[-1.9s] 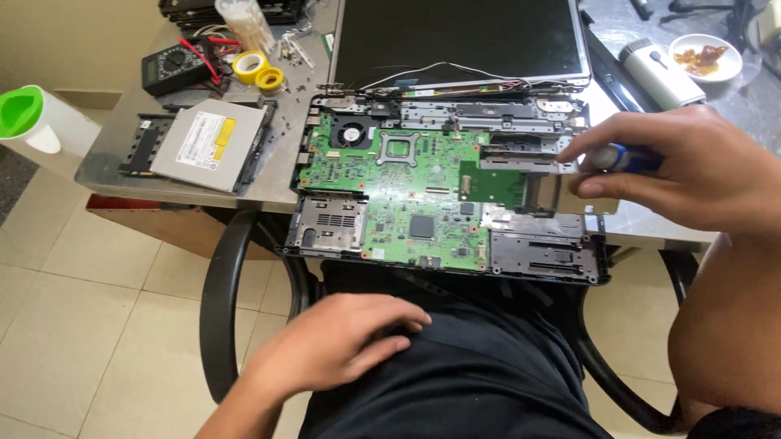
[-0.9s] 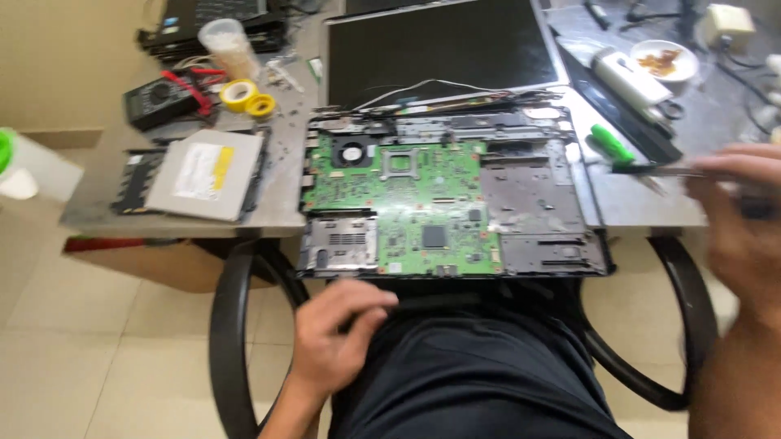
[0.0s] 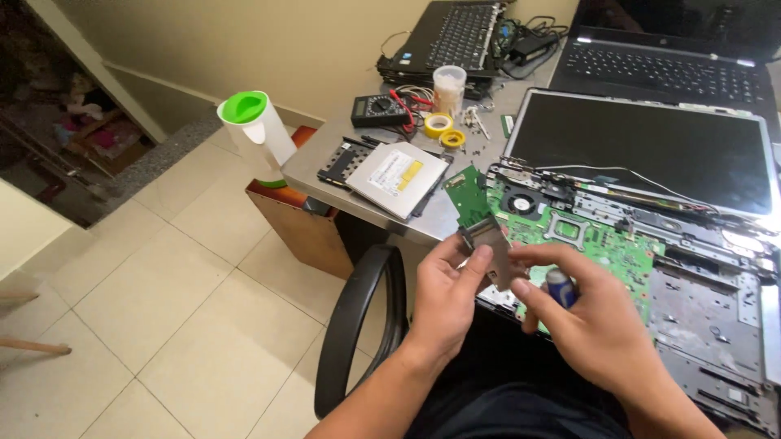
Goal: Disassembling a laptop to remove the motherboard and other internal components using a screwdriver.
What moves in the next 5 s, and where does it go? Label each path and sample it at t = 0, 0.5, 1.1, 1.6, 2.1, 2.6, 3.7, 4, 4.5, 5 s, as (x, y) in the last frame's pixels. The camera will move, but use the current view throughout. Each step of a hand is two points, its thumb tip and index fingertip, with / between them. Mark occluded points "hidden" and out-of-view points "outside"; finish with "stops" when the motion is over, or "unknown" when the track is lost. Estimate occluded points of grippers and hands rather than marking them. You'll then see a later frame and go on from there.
small green circuit board with metal bracket: (480, 227) (389, 129) (342, 135) (366, 144) stops
blue-handled screwdriver: (563, 289) (623, 302) (648, 297) (673, 307) outside outside outside stops
laptop base with green motherboard: (622, 280) (622, 280) (622, 280) (622, 280) (622, 280) (622, 280) (610, 271) (608, 271) (612, 270) (622, 289)
left hand: (488, 246)/(497, 228) (383, 147)/(385, 136) (340, 141)/(338, 136) (355, 151)/(353, 142) (410, 186)/(407, 165) (475, 296)/(467, 282) (514, 306)/(492, 331) (513, 310)/(491, 336) (512, 322)/(522, 336) (451, 282)/(491, 274)
right hand: (518, 283)/(514, 258) (577, 289)/(581, 257) (614, 282)/(625, 251) (647, 283)/(651, 247) unknown

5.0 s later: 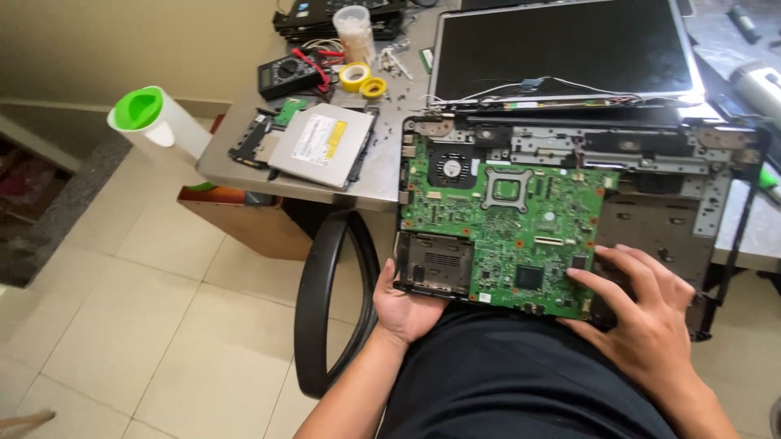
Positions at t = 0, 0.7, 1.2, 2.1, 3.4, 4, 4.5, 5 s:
laptop base with green motherboard: (564, 222) (551, 219) (546, 215) stops
left hand: (392, 260)/(433, 239) (407, 251)/(431, 238) stops

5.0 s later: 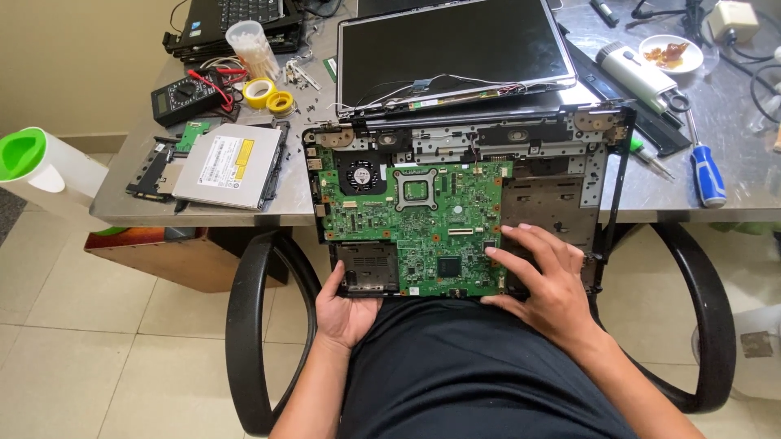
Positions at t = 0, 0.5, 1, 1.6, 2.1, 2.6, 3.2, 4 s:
blue-handled screwdriver: (704, 162) (704, 162) (704, 162) (704, 162) outside (753, 182) (552, 193) (570, 184)
left hand: (344, 265)/(362, 249) (339, 266)/(359, 249) (415, 286)/(445, 294) (413, 282)/(442, 298) (413, 281)/(438, 293) stops
right hand: (483, 295)/(487, 249) (481, 294)/(499, 241) (484, 293)/(496, 274) (686, 202)/(727, 180) outside unknown

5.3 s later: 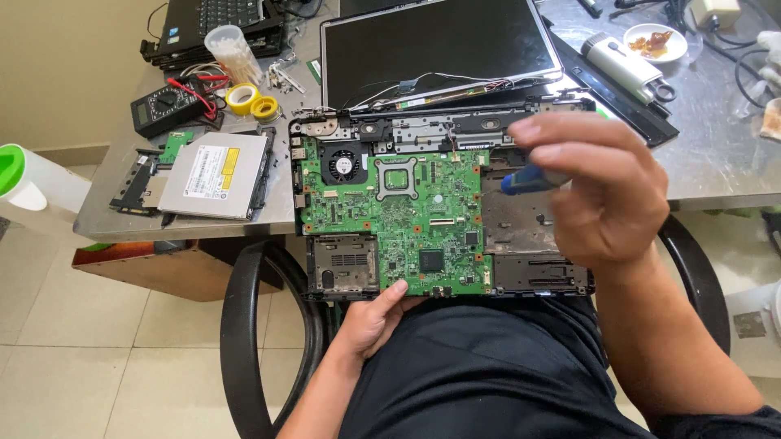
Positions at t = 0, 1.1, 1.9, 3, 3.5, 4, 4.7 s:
blue-handled screwdriver: (525, 182) (517, 179) (508, 167) (493, 114) (495, 106) (496, 109) (503, 95)
left hand: (403, 284)/(427, 283) (401, 285)/(431, 298) (400, 285)/(428, 300) (402, 286)/(415, 307) (408, 304)/(415, 311) (411, 306)/(401, 289) (412, 303)/(402, 299)
right hand: (557, 191)/(546, 158) (530, 202)/(536, 154) (520, 170)/(533, 137) (498, 100)/(490, 46) (504, 84)/(497, 18) (495, 93)/(497, 32) (519, 66)/(518, 16)

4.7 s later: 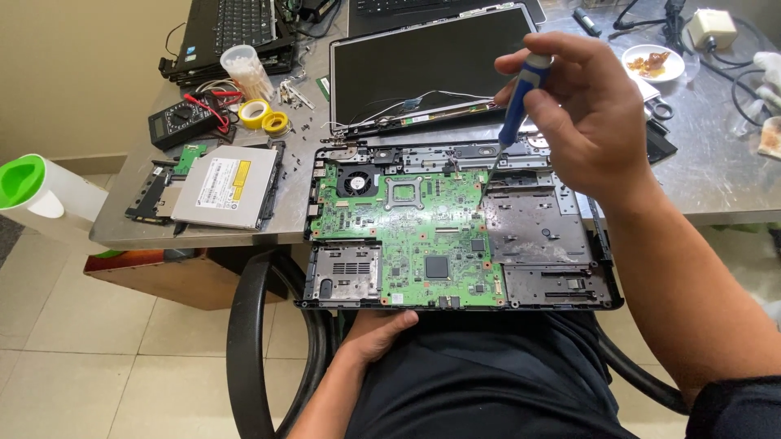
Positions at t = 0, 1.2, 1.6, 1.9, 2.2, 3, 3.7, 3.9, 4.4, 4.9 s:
blue-handled screwdriver: (512, 122) (404, 89) (302, 99) (304, 117) (301, 112) (376, 81) (535, 215) (531, 252) (515, 274) (513, 266)
left hand: (418, 314)/(407, 310) (419, 313)/(409, 304) (412, 316)/(408, 318) (405, 316)/(403, 301) (404, 313)/(402, 300) (400, 315)/(418, 317) (295, 272)/(280, 242) (321, 263)/(303, 232) (326, 251)/(315, 231) (326, 245)/(316, 234)
right hand: (528, 95)/(528, 51) (437, 69)/(462, 28) (324, 99)/(328, 68) (321, 116)/(320, 86) (319, 113)/(317, 84) (397, 29)/(400, 2) (509, 249)/(506, 208) (503, 301)/(497, 236) (490, 329)/(480, 252) (485, 314)/(475, 250)

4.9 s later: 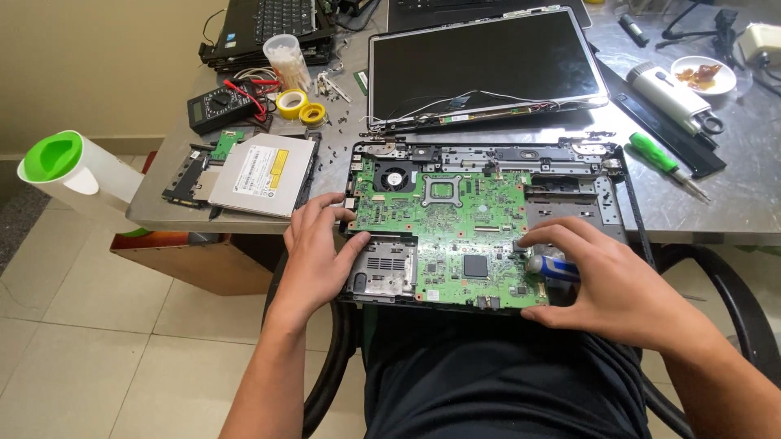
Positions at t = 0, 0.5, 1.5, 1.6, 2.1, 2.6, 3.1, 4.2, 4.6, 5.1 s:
blue-handled screwdriver: (559, 268) (558, 270) (567, 272) (569, 273) (569, 288) (584, 161) (388, 134) (382, 155) stops
laptop base with green motherboard: (491, 226) (490, 226) (500, 230) (504, 229) (513, 236) (515, 243) (507, 225) stops
left hand: (364, 236)/(353, 224) (361, 232)/(353, 222) (368, 242)/(362, 223) (367, 243)/(352, 211) (368, 233)/(344, 190) (388, 206)/(378, 136) (377, 203)/(383, 172) stops
right hand: (527, 315)/(518, 250) (525, 316)/(522, 249) (541, 324)/(528, 254) (543, 327)/(530, 255) (557, 340)/(537, 264) (576, 167)/(601, 97) (387, 147)/(405, 85) (376, 173)/(391, 121) (373, 176)/(385, 125) (375, 172)/(387, 118)

